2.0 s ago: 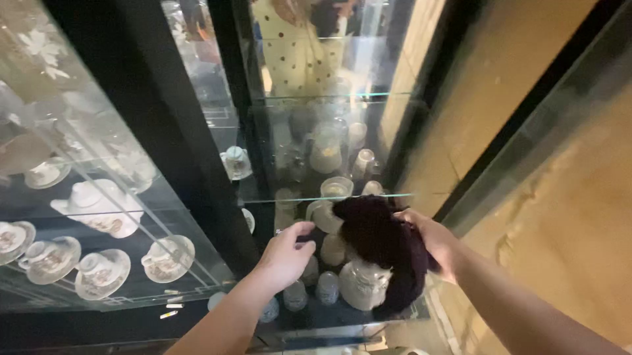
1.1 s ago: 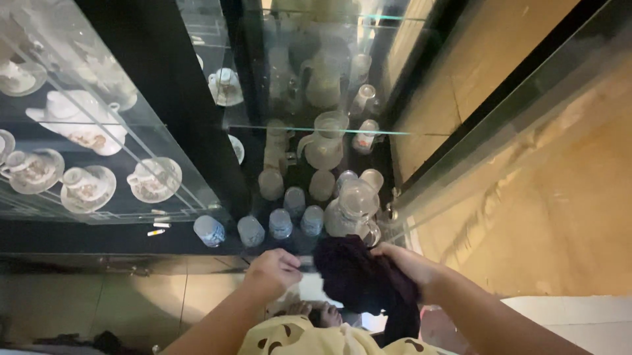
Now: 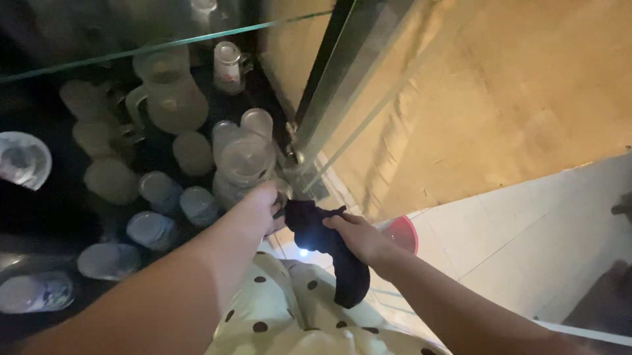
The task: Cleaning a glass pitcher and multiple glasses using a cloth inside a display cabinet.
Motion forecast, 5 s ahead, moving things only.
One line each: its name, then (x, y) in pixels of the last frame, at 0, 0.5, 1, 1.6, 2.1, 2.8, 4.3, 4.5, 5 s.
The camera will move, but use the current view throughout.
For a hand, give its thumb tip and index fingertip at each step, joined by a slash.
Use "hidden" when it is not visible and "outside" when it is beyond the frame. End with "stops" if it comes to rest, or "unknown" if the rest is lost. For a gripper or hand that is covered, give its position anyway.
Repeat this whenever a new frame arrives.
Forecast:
dark purple cloth: (329, 245) (313, 239) (311, 241) (341, 265) (384, 253) (383, 241) hidden hidden hidden
left hand: (280, 184)/(280, 191) (279, 171)/(290, 181) (276, 185)/(284, 188) (273, 198)/(281, 210) (141, 221)/(164, 264) outside unknown
right hand: (327, 221)/(325, 230) (311, 216)/(308, 225) (311, 219)/(307, 227) (339, 232)/(331, 243) (392, 213)/(372, 245) (407, 211)/(393, 236) unknown

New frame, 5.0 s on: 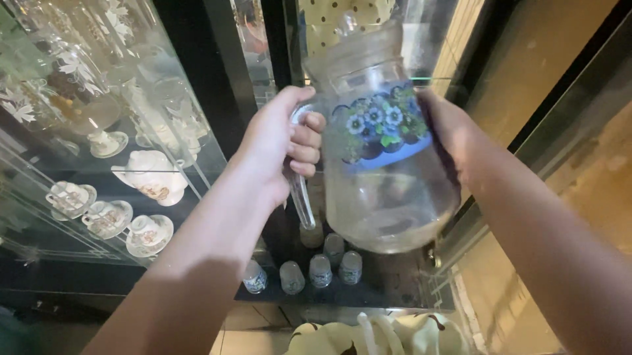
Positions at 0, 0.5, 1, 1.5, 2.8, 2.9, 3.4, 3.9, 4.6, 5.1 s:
dark purple cloth: (420, 148) (377, 131) (392, 118) (494, 102) (390, 115) (381, 128) (399, 127) (486, 81) (405, 96) (424, 70)
lidded glass pitcher with blue flowers: (380, 140) (349, 120) (355, 113) (412, 144) (350, 119) (348, 120) (357, 109) (393, 154) (377, 188) (377, 177)
left hand: (309, 91)/(304, 122) (303, 80)/(311, 109) (328, 77)/(327, 117) (346, 95)/(325, 141) (323, 72)/(332, 111) (324, 78)/(337, 111) (332, 53)/(333, 97) (352, 98)/(346, 140) (365, 127)/(355, 169) (363, 126)/(353, 168)
right hand: (404, 92)/(382, 115) (371, 174)/(366, 139) (402, 128)/(416, 86) (435, 85)/(399, 100) (357, 181)/(374, 135) (356, 199)/(368, 161) (412, 133)/(419, 98) outside/(431, 14) (423, 78)/(398, 56) (428, 5)/(430, 6)

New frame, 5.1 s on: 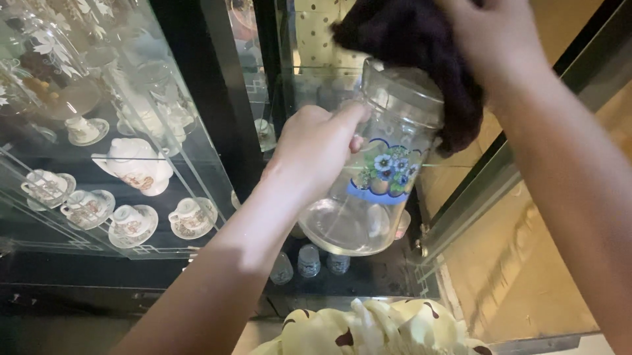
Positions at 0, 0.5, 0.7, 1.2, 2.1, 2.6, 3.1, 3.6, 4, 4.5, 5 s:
dark purple cloth: (425, 54) (507, 78) (495, 78) (533, 19) (487, 95) (467, 105) (469, 108) (450, 167) (431, 135) (412, 136) (427, 112)
lidded glass pitcher with blue flowers: (375, 163) (374, 146) (367, 145) (384, 101) (360, 164) (352, 162) (355, 170) (342, 170) (334, 175) (338, 194) (339, 194)
left hand: (363, 110)/(351, 154) (357, 96)/(344, 142) (359, 90)/(343, 131) (373, 30)/(356, 94) (361, 104)/(334, 135) (345, 127)/(326, 146) (344, 136)/(327, 159) (331, 136)/(312, 168) (328, 148)/(309, 173) (339, 160)/(317, 180) (334, 165)/(316, 187)
right hand: outside (420, 40)/(434, 20) (419, 54)/(431, 13) outside (415, 77)/(423, 38) (402, 88)/(408, 61) (404, 85)/(410, 58) (396, 92)/(408, 94) (405, 80)/(396, 75) (364, 108)/(363, 89) (375, 108)/(370, 96)

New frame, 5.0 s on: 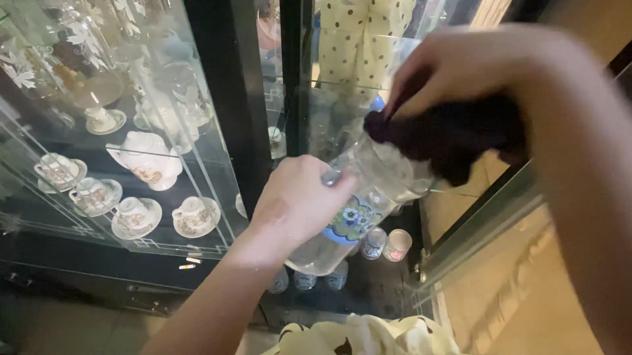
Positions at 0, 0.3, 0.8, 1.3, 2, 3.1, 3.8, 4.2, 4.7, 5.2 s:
dark purple cloth: (444, 133) (419, 147) (435, 90) (424, 186) (439, 163) (379, 139) (437, 202) (445, 202) (476, 154) (499, 232)
lidded glass pitcher with blue flowers: (354, 202) (341, 197) (354, 167) (372, 156) (338, 174) (347, 162) (380, 146) (373, 172) (375, 162) (351, 181)
left hand: (352, 174)/(331, 193) (346, 167)/(322, 181) (328, 128)/(315, 163) (332, 110)/(319, 154) (342, 137)/(313, 157) (328, 115)/(331, 150) (328, 79)/(304, 121) (344, 81)/(332, 120) (327, 77)/(313, 106) (343, 88)/(333, 115)
right hand: (395, 125)/(391, 112) (377, 115)/(382, 97) (442, 44)/(398, 52) (426, 114)/(404, 127) (403, 118)/(418, 119) (378, 145)/(395, 130) (441, 129)/(405, 138) (430, 111)/(409, 102) (537, 79)/(496, 69) (470, 173)/(475, 167)

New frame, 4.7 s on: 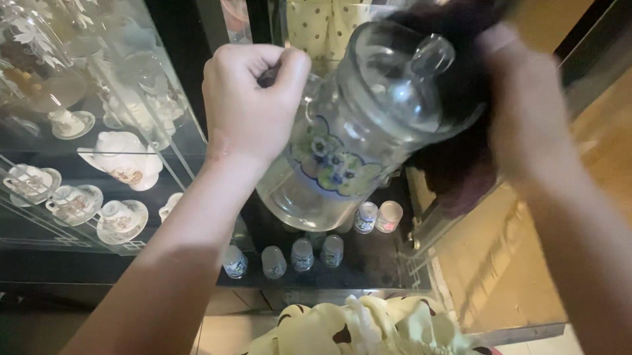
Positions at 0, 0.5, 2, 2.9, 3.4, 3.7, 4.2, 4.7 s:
dark purple cloth: (459, 118) (487, 198) (473, 180) (444, 135) (474, 207) (492, 176) (398, 198) (401, 144)
lidded glass pitcher with blue flowers: (355, 138) (333, 161) (325, 156) (328, 187) (307, 185) (318, 181) (334, 181) (351, 163)
left hand: (294, 50)/(284, 85) (313, 60)/(307, 92) (301, 81)/(298, 88) (322, 108)/(316, 112) (292, 107)/(283, 125) (261, 119)/(268, 137) (264, 94)/(278, 126) (280, 115)/(291, 150)
right hand: (517, 29)/(474, 23) (454, 139)/(460, 133) (464, 156)/(454, 143) (431, 106)/(405, 97) (438, 154)/(429, 143) (523, 103)/(487, 98) (399, 103)/(362, 119) (401, 108)/(396, 123)

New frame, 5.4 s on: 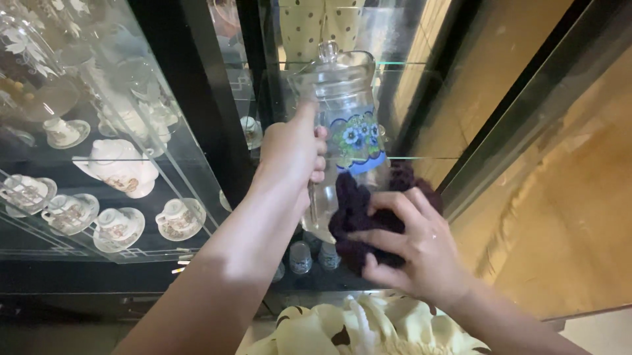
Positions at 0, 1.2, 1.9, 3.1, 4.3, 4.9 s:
dark purple cloth: (373, 217) (400, 196) (388, 223) (424, 53) (441, 171) (287, 129)
lidded glass pitcher with blue flowers: (344, 143) (350, 122) (345, 83) (342, 64) (355, 130) (371, 166)
left hand: (312, 97)/(318, 138) (257, 37)/(268, 79) (228, 19)/(250, 76) outside/(256, 58) (297, 0)/(298, 52) (311, 16)/(316, 74)
right hand: (368, 258)/(355, 236) (396, 81)/(370, 90) (417, 114)/(378, 137) (415, 87)/(423, 79) (450, 78)/(437, 86) (404, 81)/(393, 86)

